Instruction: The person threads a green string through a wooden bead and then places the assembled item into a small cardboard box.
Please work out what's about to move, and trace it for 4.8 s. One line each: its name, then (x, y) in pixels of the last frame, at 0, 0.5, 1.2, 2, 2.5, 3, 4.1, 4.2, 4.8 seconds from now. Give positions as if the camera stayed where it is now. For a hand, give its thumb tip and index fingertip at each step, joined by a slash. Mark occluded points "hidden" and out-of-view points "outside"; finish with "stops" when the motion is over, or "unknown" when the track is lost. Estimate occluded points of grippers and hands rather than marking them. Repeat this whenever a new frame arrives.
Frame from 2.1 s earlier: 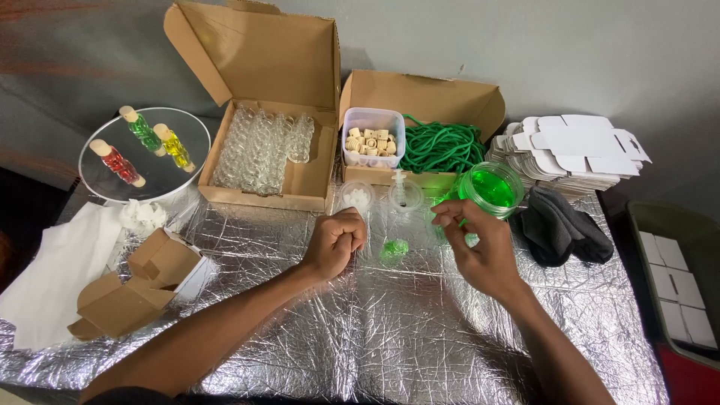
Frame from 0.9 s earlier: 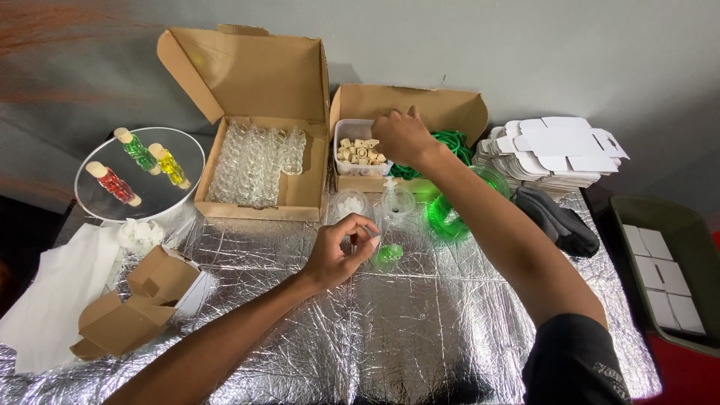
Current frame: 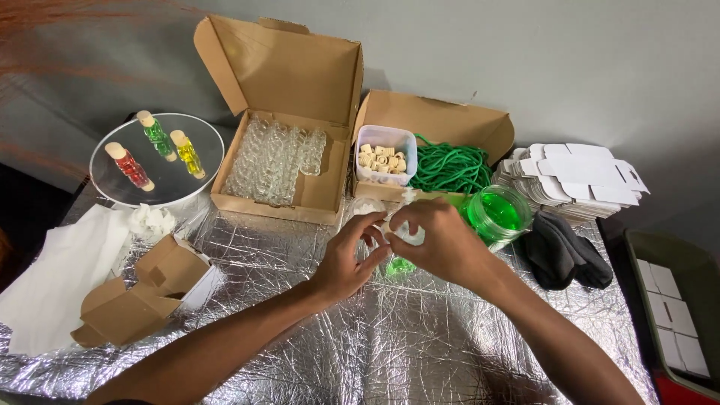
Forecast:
large cylindrical wooden bead cap: (385, 227) (384, 235) (384, 236) (391, 245) (391, 246) (391, 246) (386, 237) stops
small round wooden bead: hidden hidden hidden hidden (384, 154) (390, 125) (407, 247) (402, 248) hidden
left hand: (388, 244)/(384, 215) (381, 239)/(391, 231) (383, 241)/(393, 236) (397, 252)/(398, 239) (397, 255)/(398, 242) (398, 255)/(399, 243) (392, 243)/(391, 231) (392, 242)/(391, 229) (395, 248)/(396, 234)
right hand: (392, 239)/(395, 234) (427, 158)/(411, 152) (390, 161)/(380, 163) (389, 155)/(383, 164) (390, 160)/(378, 154) (391, 129)/(385, 128) (411, 246)/(398, 254) (412, 241)/(394, 250) (459, 169)/(447, 160)

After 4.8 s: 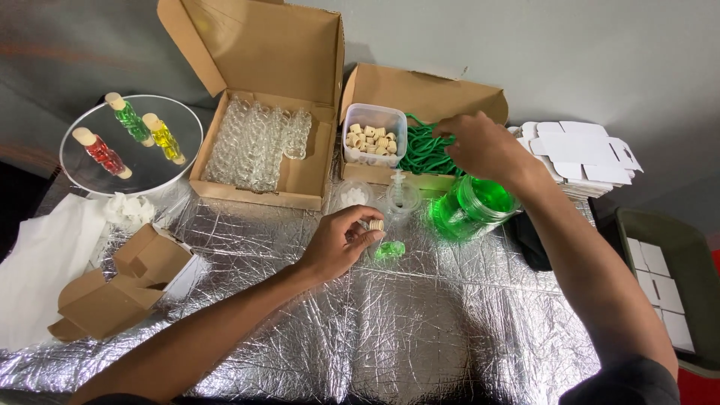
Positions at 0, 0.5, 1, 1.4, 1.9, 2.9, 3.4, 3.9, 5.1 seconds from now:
large cylindrical wooden bead cap: (375, 225) (374, 223) (372, 224) (369, 235) (366, 252) (352, 244) (368, 263) (364, 260) (349, 249)
green string: hidden (452, 80) (591, 32) (531, 232) (447, 267) (435, 274) (433, 277) (434, 281) (468, 241)
left hand: (381, 232)/(382, 218) (380, 232)/(382, 220) (378, 232)/(379, 220) (360, 225)/(360, 240) (402, 276)/(381, 256) (379, 250)/(364, 254) (396, 271)/(379, 273) (392, 262)/(375, 270) (364, 239)/(354, 257)
right hand: (448, 149)/(436, 140) (467, 81)/(461, 83) (618, 8)/(624, 17) (528, 227)/(521, 207) (450, 264)/(442, 252) (446, 288)/(441, 282) (421, 273)/(413, 261) (410, 281)/(394, 269) (476, 233)/(470, 249)

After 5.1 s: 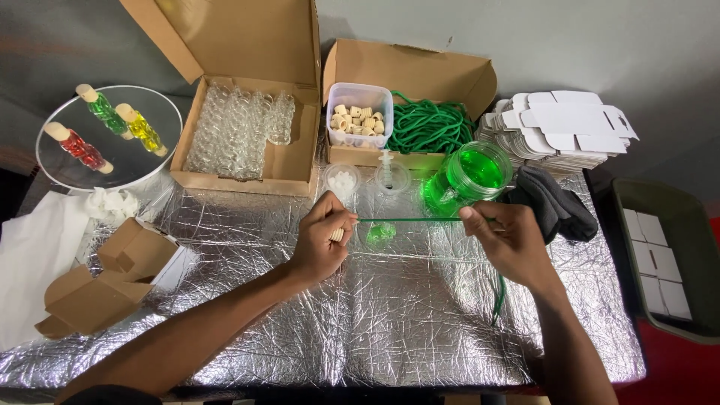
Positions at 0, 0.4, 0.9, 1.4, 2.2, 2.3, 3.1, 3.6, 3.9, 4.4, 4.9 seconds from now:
large cylindrical wooden bead cap: (336, 234) (335, 231) (361, 278) (356, 270) (360, 292) (367, 297) (363, 272) (373, 237) (382, 241) (388, 246) (390, 245)
green string: (456, 219) (459, 238) (439, 298) (470, 255) (476, 253) stops
left hand: (351, 223)/(341, 241) (348, 225)/(339, 241) (377, 263)/(361, 279) (372, 252)/(357, 270) (372, 274)/(359, 290) (383, 278)/(366, 295) (375, 260)/(362, 278) (373, 240)/(386, 243) (383, 248)/(384, 232) (389, 254)/(395, 227) (390, 250)/(394, 237)
right hand: (463, 211)/(458, 228) (463, 242)/(468, 255) (411, 281)/(401, 220) (399, 262)/(396, 258) (396, 275)/(391, 282) (392, 273)/(386, 284) (397, 260)/(401, 273) (410, 244)/(422, 259) (411, 246)/(425, 258) (406, 253)/(419, 264) (404, 256)/(413, 267)

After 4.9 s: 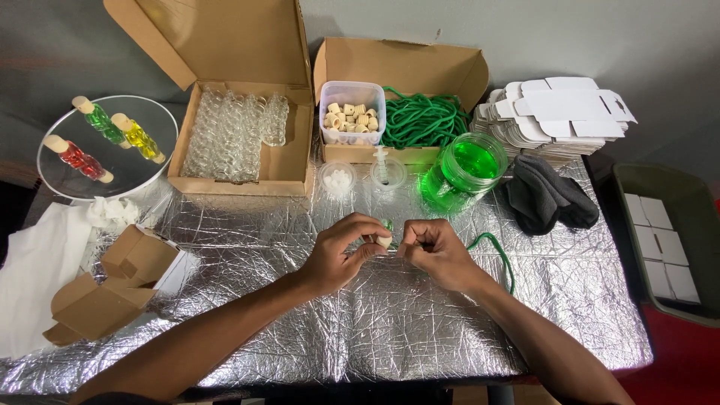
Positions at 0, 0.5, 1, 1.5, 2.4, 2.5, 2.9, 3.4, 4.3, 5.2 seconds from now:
left hand: (384, 245)/(387, 233) (382, 251)/(381, 229) (382, 257)/(381, 235) (385, 265)/(382, 241) (377, 247)/(375, 243) (379, 246)/(377, 242) (375, 237)/(374, 243) (370, 239)/(370, 244) (361, 229)/(367, 226) (382, 244)/(378, 233)
right hand: (399, 251)/(408, 261) (388, 240)/(380, 242) (383, 243)/(377, 237) (381, 247)/(374, 246) (391, 246)/(384, 236) (393, 245)/(387, 235) (390, 249)/(386, 241) (389, 249)/(384, 240) (391, 239)/(387, 233) (396, 239)/(394, 234)

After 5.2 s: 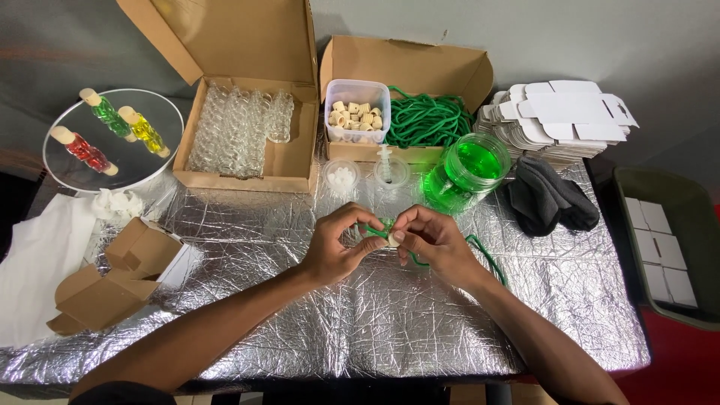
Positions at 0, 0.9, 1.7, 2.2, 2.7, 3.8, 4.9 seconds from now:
large cylindrical wooden bead cap: (394, 240) (396, 238) (390, 243) (367, 240) (326, 231) hidden hidden
green string: (466, 242) (432, 237) (418, 261) (391, 248) (369, 234) (393, 279) (381, 278)
left hand: (385, 240)/(382, 229) (366, 221)/(366, 219) (376, 227)/(383, 228) (350, 196)/(362, 208) (326, 181)/(340, 190) (386, 258)/(391, 257) (384, 249)/(391, 246)
right hand: (399, 236)/(398, 231) (401, 234)/(399, 233) (396, 240)/(397, 242) (394, 238)/(392, 242) (429, 228)/(419, 230) (400, 236)/(396, 234) (389, 271)/(389, 267)

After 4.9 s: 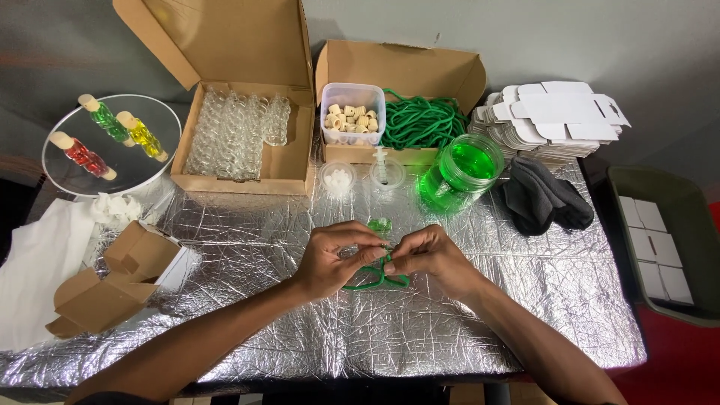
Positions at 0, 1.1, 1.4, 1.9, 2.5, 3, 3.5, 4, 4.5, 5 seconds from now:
small round wooden bead: (340, 228) (340, 228) (340, 228) hidden hidden hidden (377, 258) (391, 239) (385, 246) (382, 255)
green string: (377, 278) (376, 281) (376, 287) (367, 275) (338, 251) (337, 270) (350, 283) stops
left hand: (379, 249)/(386, 246) (389, 260)/(395, 259) (393, 271)/(398, 273) (381, 263)/(390, 261) (335, 235)/(336, 239) (343, 254)/(348, 253) (369, 264)/(376, 259) (369, 257)/(376, 250) (373, 266)/(379, 260) (372, 266)/(377, 262)
right hand: (385, 271)/(385, 266) (393, 255)/(384, 257) (399, 262)/(388, 264) (399, 242)/(395, 250) (386, 243)/(379, 234) (382, 250)/(372, 243) (381, 258)/(376, 248) (392, 245)/(384, 235) (386, 250)/(372, 241) (386, 256)/(373, 246)

